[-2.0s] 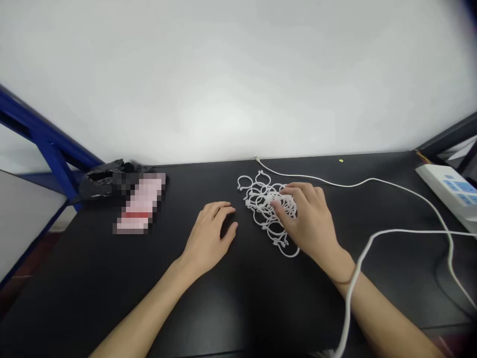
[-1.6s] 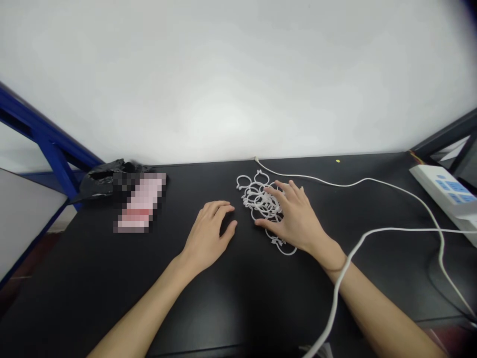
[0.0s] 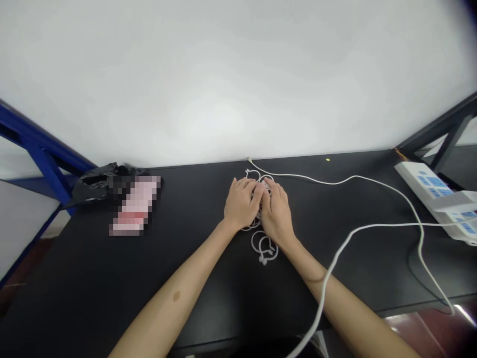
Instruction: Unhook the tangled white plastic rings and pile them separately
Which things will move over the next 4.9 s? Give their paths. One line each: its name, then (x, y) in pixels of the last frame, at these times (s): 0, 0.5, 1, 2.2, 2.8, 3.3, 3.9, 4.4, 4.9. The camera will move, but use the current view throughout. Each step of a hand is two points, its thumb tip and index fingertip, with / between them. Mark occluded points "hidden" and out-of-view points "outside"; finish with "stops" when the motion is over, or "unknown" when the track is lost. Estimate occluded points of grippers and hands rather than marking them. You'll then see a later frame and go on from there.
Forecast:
tangled pile of white plastic rings: (259, 202) (259, 199) (258, 208) (256, 196) (256, 195) (261, 189) stops
white plastic ring: hidden hidden hidden hidden hidden hidden (247, 204) (241, 209) (240, 213)
left hand: (261, 185)/(263, 189) (254, 180)/(256, 180) (254, 203)/(253, 196) (252, 219)/(244, 193) (222, 201)/(228, 196) (244, 216)/(248, 214) (246, 218)/(246, 195) (251, 224)/(244, 203) (249, 223)/(246, 203)
right hand: (264, 190)/(262, 180) (262, 183)/(260, 172) (271, 183)/(265, 176) (270, 192)/(266, 185) (262, 203)/(257, 198) (252, 216)/(247, 207) (256, 211)/(250, 206) (257, 213)/(251, 210) (256, 213)/(250, 212)

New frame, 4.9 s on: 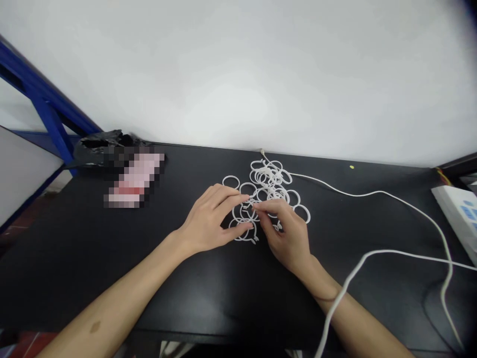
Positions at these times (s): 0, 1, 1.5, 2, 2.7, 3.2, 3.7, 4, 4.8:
white plastic ring: (243, 211) (177, 173) stops
white plastic ring: hidden hidden (244, 219) (243, 208) (239, 211) (236, 208) (179, 172) (180, 168) (178, 173)
left hand: (250, 222)/(252, 200) (236, 223)/(243, 227) (239, 207)/(247, 202) (232, 202)/(241, 193) (247, 223)/(250, 199) (246, 218)/(247, 199) (188, 170)/(179, 157) (195, 173)/(186, 159) (247, 243)/(243, 220)
right hand: (261, 212)/(254, 211) (261, 209)/(256, 202) (258, 217)/(254, 205) (250, 221)/(248, 212) (256, 216)/(251, 213) (255, 216)/(248, 209) (251, 214)/(247, 208) (246, 230)/(245, 222) (250, 221)/(244, 222)

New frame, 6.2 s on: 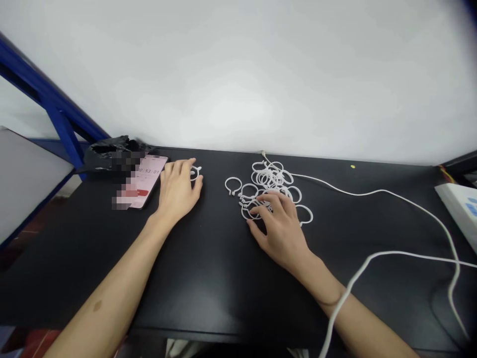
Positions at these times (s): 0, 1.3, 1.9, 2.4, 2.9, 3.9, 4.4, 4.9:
white plastic ring: hidden (247, 209) (245, 212) (244, 211) (211, 175) (192, 167) stops
left hand: (199, 175)/(195, 160) (245, 217)/(245, 217) (247, 223)/(253, 200) (248, 223)/(250, 205) (216, 180)/(214, 163) (237, 205)/(236, 202) (240, 209)/(247, 206) (243, 212)/(245, 207)

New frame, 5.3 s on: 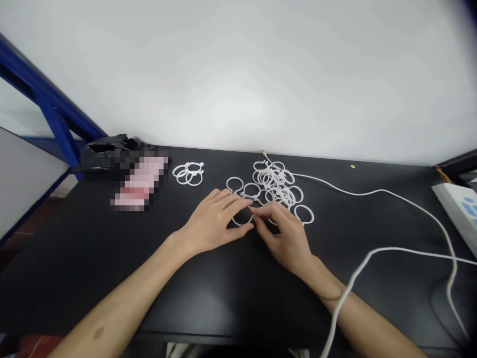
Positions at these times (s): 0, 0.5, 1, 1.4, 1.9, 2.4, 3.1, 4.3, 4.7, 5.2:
white plastic ring: (241, 215) (236, 207) (205, 177) (207, 181) stops
white plastic ring: (252, 191) (252, 191) (252, 191) (246, 199) (241, 205) (246, 210) (218, 176) (200, 169) stops
white plastic ring: (235, 185) (235, 185) (235, 185) (235, 185) (235, 185) (235, 185) (235, 185) (239, 220) (242, 215) (243, 217)
left hand: (251, 221)/(252, 204) (246, 211)/(246, 195) (217, 182)/(216, 163) (229, 200)/(243, 200) (248, 216)/(239, 216) (249, 221)/(245, 220) (222, 186)/(221, 187) (243, 206)/(242, 213) (256, 227)/(252, 204) (257, 227)/(248, 211)
right hand: (257, 217)/(252, 215) (253, 215)/(250, 203) (248, 216)/(243, 206) (251, 219)/(243, 215) (249, 221)/(247, 211) (257, 216)/(254, 215) (249, 209)/(245, 195) (253, 222)/(246, 213) (258, 215)/(255, 212) (258, 214)/(251, 212)

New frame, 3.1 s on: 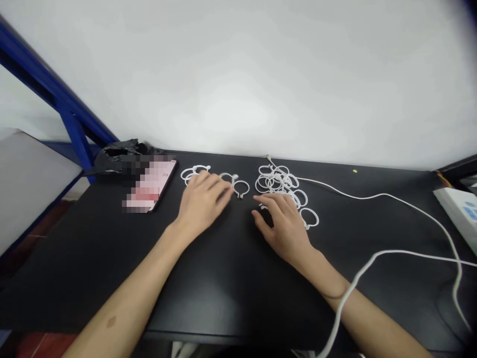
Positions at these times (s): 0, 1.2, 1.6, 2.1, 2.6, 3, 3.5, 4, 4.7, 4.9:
white plastic ring: (227, 180) (209, 173) (209, 173) (209, 173) hidden hidden hidden hidden hidden hidden
white plastic ring: (241, 188) (247, 222) (250, 217) (250, 219) (228, 192) (213, 180) hidden hidden hidden hidden
white plastic ring: hidden hidden hidden hidden (270, 201) (269, 203) (244, 209) (244, 211) (245, 216) (245, 216)
left hand: (230, 189)/(228, 191) (251, 209)/(249, 215) (263, 229)/(259, 207) (265, 229)/(255, 214) (236, 196)/(233, 178) (222, 183)/(217, 165) (248, 217)/(254, 197) (249, 221)/(250, 204) (255, 229)/(250, 210) (255, 228)/(249, 211)
right hand: (256, 212)/(252, 198) (260, 224)/(253, 215) (265, 217)/(262, 214) (265, 216)/(259, 214) (265, 206)/(267, 193) (262, 207)/(262, 197) (256, 221)/(252, 217) (259, 218)/(255, 208) (259, 217)/(254, 216) (260, 217)/(254, 215)

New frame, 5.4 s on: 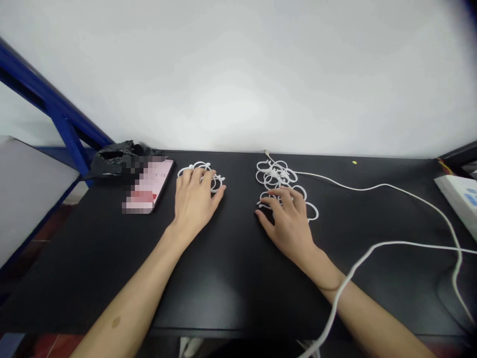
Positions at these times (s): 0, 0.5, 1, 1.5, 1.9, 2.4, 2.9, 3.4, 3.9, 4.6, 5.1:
white plastic ring: (215, 183) (211, 189) (207, 195) (207, 195) (207, 195) hidden hidden hidden hidden hidden hidden
white plastic ring: hidden (259, 202) (256, 204) (251, 208) (250, 210) (212, 186) (203, 192) hidden hidden hidden hidden
white plastic ring: hidden hidden hidden hidden hidden (267, 199) (267, 199) (264, 201) (253, 208) stops
left hand: (223, 185)/(217, 173) (245, 207)/(246, 182) (257, 215)/(259, 193) (252, 217)/(258, 196) (251, 218)/(256, 198) (217, 191)/(213, 177) (203, 188)/(200, 171) (234, 201)/(240, 186) (236, 210)/(254, 206) (252, 214)/(252, 197) (254, 215)/(256, 199)
right hand: (261, 209)/(262, 201) (261, 210)/(258, 209) (259, 212)/(259, 213) (265, 213)/(256, 207) (264, 212)/(258, 209) (264, 206)/(264, 194) (266, 207)/(266, 199) (265, 207)/(263, 206) (254, 220)/(250, 220) (264, 211)/(259, 198) (264, 208)/(259, 204)

